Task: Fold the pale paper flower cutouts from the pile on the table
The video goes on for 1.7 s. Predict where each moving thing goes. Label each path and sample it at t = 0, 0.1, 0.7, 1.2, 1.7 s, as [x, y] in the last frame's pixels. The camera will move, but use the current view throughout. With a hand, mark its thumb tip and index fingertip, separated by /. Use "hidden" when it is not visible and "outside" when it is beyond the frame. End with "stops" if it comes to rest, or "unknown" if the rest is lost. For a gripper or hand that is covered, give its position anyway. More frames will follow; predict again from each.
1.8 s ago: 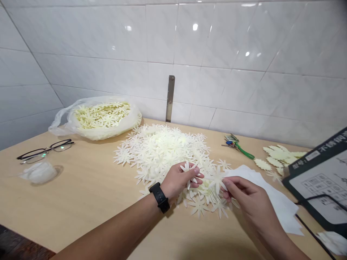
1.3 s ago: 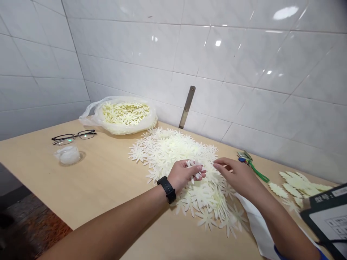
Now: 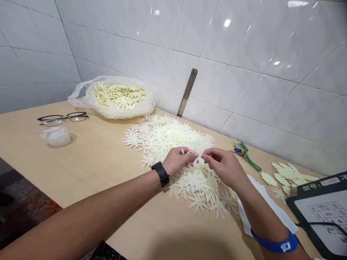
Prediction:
thin stack of pale flower cutouts: [195, 159] [187, 155] [191, 158] [185, 154] [198, 155]
left hand: [201, 154]/[196, 159] [197, 150]/[195, 153] [202, 155]/[196, 160] [196, 149]/[192, 155] [197, 152]/[194, 158]
right hand: [204, 154]/[203, 160] [208, 152]/[207, 157] [202, 155]/[202, 160] [212, 153]/[211, 160] [206, 153]/[205, 160]

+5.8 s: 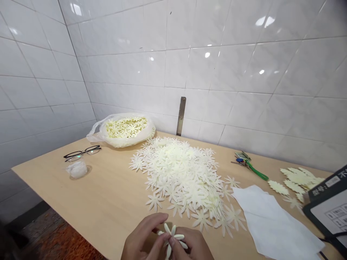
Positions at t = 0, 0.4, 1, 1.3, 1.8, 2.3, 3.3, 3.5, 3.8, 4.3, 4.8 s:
thick stack of pale flower cutouts: hidden [173, 238] [175, 236] [175, 234] [172, 233] [172, 230] [218, 195] [217, 197] [213, 189] [215, 187] [214, 191]

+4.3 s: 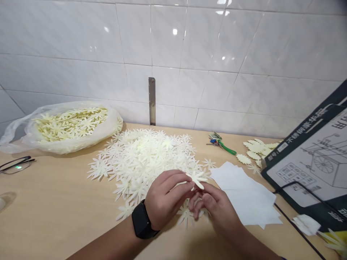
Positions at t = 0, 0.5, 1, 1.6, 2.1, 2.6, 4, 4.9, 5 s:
thick stack of pale flower cutouts: [196, 179] [195, 184] [194, 199] [196, 187] [194, 180] [196, 185] [194, 177] [195, 181] [195, 185]
left hand: [188, 191]/[197, 187] [187, 185]/[195, 182] [196, 192]/[203, 179] [196, 185]/[191, 187] [189, 181]/[190, 177] [193, 186]/[195, 188] [172, 162]/[167, 175] [190, 182]/[192, 182] [193, 187]/[196, 187]
right hand: [198, 189]/[192, 194] [203, 191]/[201, 199] [197, 187]/[196, 192] [199, 184]/[200, 193] [195, 188]/[193, 195] [195, 193]/[195, 202] [197, 184]/[196, 193] [195, 188]/[195, 197] [195, 190]/[194, 199]

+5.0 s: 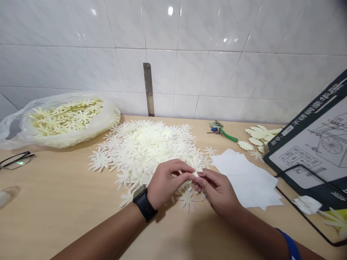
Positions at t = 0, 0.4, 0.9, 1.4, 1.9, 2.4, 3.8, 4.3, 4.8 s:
left hand: [195, 174]/[197, 174] [193, 174]/[195, 177] [177, 153]/[175, 159] [178, 154]/[176, 158] [186, 164]/[188, 164] [194, 175]/[195, 179] [195, 174]/[197, 174] [194, 174]/[194, 179] [178, 154]/[177, 163]

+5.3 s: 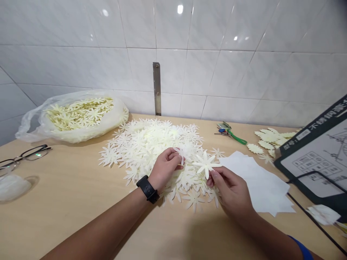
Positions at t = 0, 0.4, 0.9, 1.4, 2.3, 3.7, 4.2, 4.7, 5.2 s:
thick stack of pale flower cutouts: [206, 164] [205, 164] [205, 175] [202, 173] [205, 176] [206, 177] [202, 177] [200, 169] [209, 165]
pale paper flower cutout: hidden hidden hidden hidden hidden hidden hidden [194, 162] [179, 152]
left hand: [184, 157]/[182, 156] [182, 153]/[179, 163] [203, 174]/[205, 175] [200, 170]/[201, 174] [204, 175]/[204, 176] [201, 173]/[204, 172] [200, 173]/[204, 176] [192, 159]/[192, 165] [180, 151]/[178, 151]
right hand: [212, 171]/[209, 180] [211, 172]/[208, 180] [205, 178]/[205, 187] [205, 179]/[205, 189] [204, 179]/[204, 186] [204, 178]/[204, 187] [202, 179]/[204, 189] [206, 174]/[206, 184] [217, 169]/[212, 177]

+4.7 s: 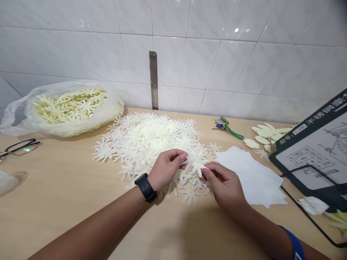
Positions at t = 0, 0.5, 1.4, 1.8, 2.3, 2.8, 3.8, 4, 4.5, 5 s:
thick stack of pale flower cutouts: [197, 163] [206, 159] [203, 165] [203, 169] [201, 171] [198, 168] [201, 170] [201, 168] [196, 166] [203, 159]
pale paper flower cutout: [191, 157] [176, 147] hidden hidden hidden hidden hidden hidden hidden hidden
pale paper flower cutout: hidden hidden hidden hidden hidden hidden hidden hidden [189, 156] [179, 145]
left hand: [189, 154]/[189, 160] [177, 145]/[175, 145] [196, 165]/[200, 164] [201, 170]/[203, 170] [200, 169]/[201, 173] [184, 152]/[182, 151] [202, 170]/[203, 171] [200, 168]/[203, 169] [188, 154]/[189, 161] [180, 150]/[177, 141]
right hand: [203, 168]/[203, 178] [214, 163]/[209, 171] [205, 167]/[201, 175] [202, 172]/[200, 181] [201, 174]/[198, 182] [205, 169]/[204, 181] [204, 173]/[198, 179] [203, 174]/[198, 180] [203, 171]/[199, 178] [210, 166]/[204, 172]

